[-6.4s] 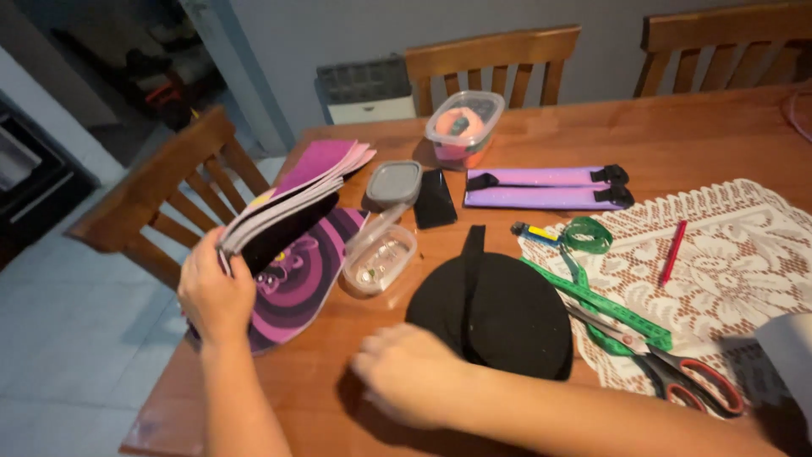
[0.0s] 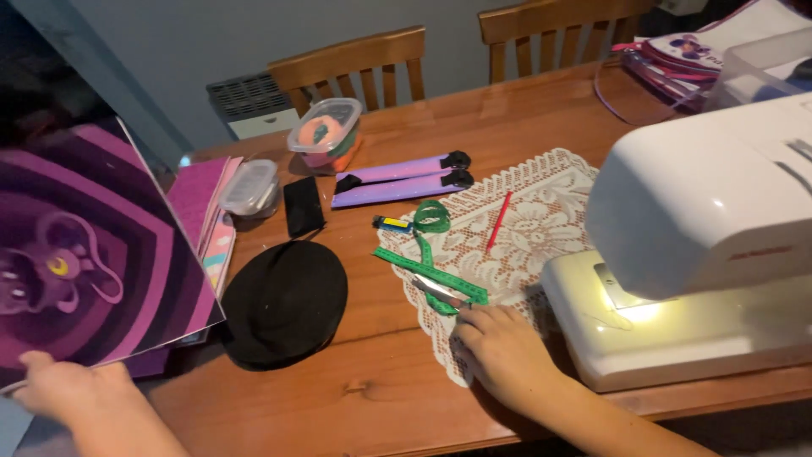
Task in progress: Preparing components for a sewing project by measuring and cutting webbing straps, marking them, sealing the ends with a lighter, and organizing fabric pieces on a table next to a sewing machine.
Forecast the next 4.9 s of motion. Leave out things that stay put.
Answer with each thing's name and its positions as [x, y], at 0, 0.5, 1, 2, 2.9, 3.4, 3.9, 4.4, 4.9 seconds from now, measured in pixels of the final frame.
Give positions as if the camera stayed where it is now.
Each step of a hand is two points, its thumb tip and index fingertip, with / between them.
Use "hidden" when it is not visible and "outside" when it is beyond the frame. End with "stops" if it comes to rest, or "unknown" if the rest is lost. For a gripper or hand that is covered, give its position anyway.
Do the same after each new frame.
purple cat-print fabric panel: [82, 254] [108, 278] stops
red and black scissors: [457, 302] [458, 302] [457, 304] hidden hidden hidden [461, 318] stops
roll of black webbing: [284, 305] [284, 305] [293, 304] [279, 252] stops
length of black webbing strap: hidden hidden hidden [247, 174] [397, 131] [409, 137] [406, 147] [436, 153] [501, 240]
green measuring tape: [429, 260] [429, 260] [429, 260] [412, 238] [414, 165] [421, 160] [422, 172] [439, 143] [472, 233]
left hand: [28, 343]/[11, 334] [85, 334]/[60, 344] [248, 233]/[249, 226] [227, 145]/[252, 136] [398, 160]/[423, 152] [409, 175]/[421, 201] [413, 174]/[437, 187] [407, 202]/[427, 209] [388, 232]/[400, 212]
right hand: [458, 351]/[457, 332] [478, 322]/[466, 307] [465, 340]/[465, 330] [371, 220]/[369, 218] [398, 114]/[403, 117] [401, 114]/[421, 119] [396, 125]/[406, 116] [480, 112]/[505, 104] [757, 233]/[763, 232]

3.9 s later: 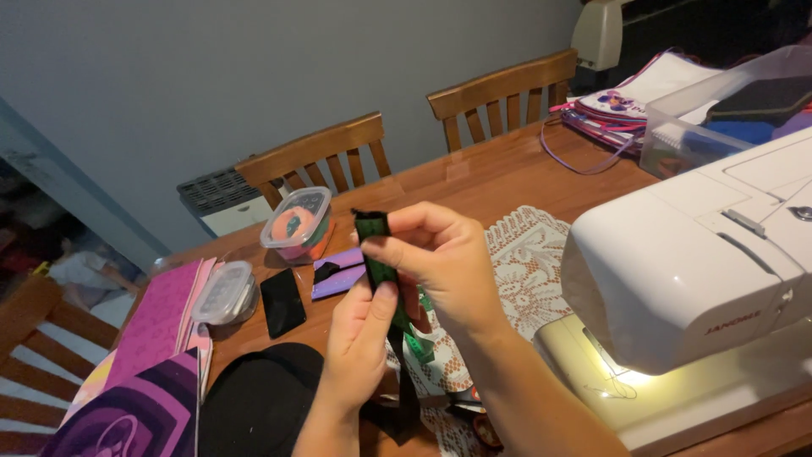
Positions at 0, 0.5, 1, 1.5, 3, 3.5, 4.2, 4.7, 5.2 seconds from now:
length of black webbing strap: [378, 260] [407, 272] [487, 333] [470, 413] [375, 254] [393, 300] [441, 250] [334, 284] [414, 245]
green measuring tape: [396, 298] [407, 282] [457, 337] outside [410, 328] [422, 348] [422, 292] [354, 368] [425, 267]
left hand: [389, 283]/[414, 290] [387, 321]/[408, 319] [374, 339]/[383, 315] outside/[305, 349] [385, 307]/[382, 286] [422, 310]/[421, 301] [362, 376]/[375, 410] [357, 294]/[378, 312] [395, 324]/[420, 341]
right hand: [365, 244]/[374, 233] [442, 238]/[463, 226] [724, 298]/[729, 296] [634, 278]/[684, 264] [387, 266]/[400, 259] [381, 277]/[391, 263] [506, 170]/[526, 175] [340, 289]/[333, 314] [444, 183]/[418, 188]

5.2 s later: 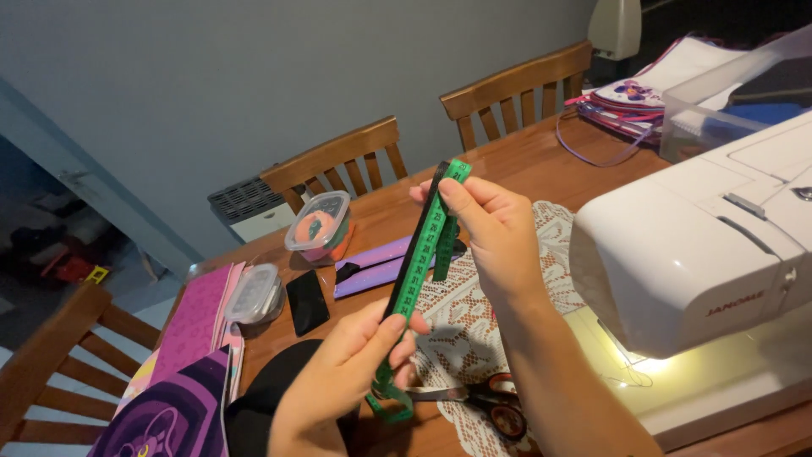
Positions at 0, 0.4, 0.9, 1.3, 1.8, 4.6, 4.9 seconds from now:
length of black webbing strap: [416, 241] [413, 241] [408, 245] [400, 237] [310, 313] outside outside
green measuring tape: [421, 260] [416, 265] [414, 262] [399, 260] [322, 361] [385, 387] [385, 387]
left hand: [401, 315]/[426, 331] [383, 319]/[386, 327] [372, 318]/[366, 328] [351, 306]/[345, 310] [255, 303]/[253, 300] outside outside
right hand: [441, 183]/[418, 188] [453, 173]/[434, 178] [457, 170]/[434, 177] [449, 178]/[433, 177] [377, 259]/[377, 267] unknown

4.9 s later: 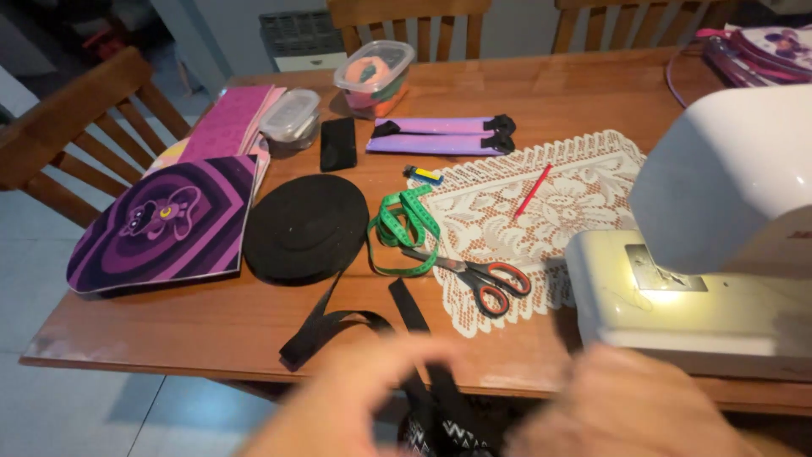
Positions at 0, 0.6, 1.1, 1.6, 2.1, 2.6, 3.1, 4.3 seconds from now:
red and black scissors: [473, 274] [473, 274] [473, 274] [473, 274] [473, 274] [473, 274] [471, 273] [398, 409]
length of black webbing strap: [425, 362] [430, 203] [439, 377] [425, 362] [370, 409] [338, 393] [332, 400] [351, 405]
left hand: [431, 444]/[442, 338] [403, 282]/[428, 289] [418, 385]/[402, 378] [393, 401]/[399, 408] [339, 376]/[366, 368] [332, 368]/[358, 366] [327, 383]/[354, 385] [350, 399]/[373, 408]
right hand: outside [472, 124]/[479, 93] [432, 390]/[424, 320] [424, 372]/[416, 387] [397, 439]/[409, 450] [452, 348]/[448, 345] [493, 291]/[516, 291] [410, 445]/[449, 444]

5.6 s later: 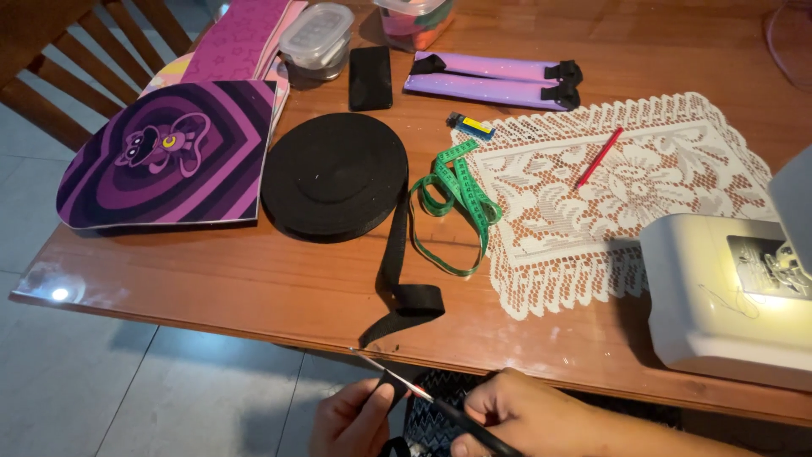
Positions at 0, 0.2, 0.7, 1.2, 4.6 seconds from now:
red and black scissors: [441, 406] [458, 403] [531, 285] [509, 262] [538, 201]
length of black webbing strap: [391, 391] [363, 389] [374, 381] [291, 275] [390, 315]
left hand: [388, 383]/[413, 389] [374, 372]/[385, 379] [386, 305]/[386, 302] [255, 15]/[268, 46] [383, 303]/[410, 290]
right hand: [452, 449]/[495, 441] [502, 449]/[526, 436] [552, 332]/[573, 311] [532, 290]/[545, 274] [565, 230]/[565, 222]

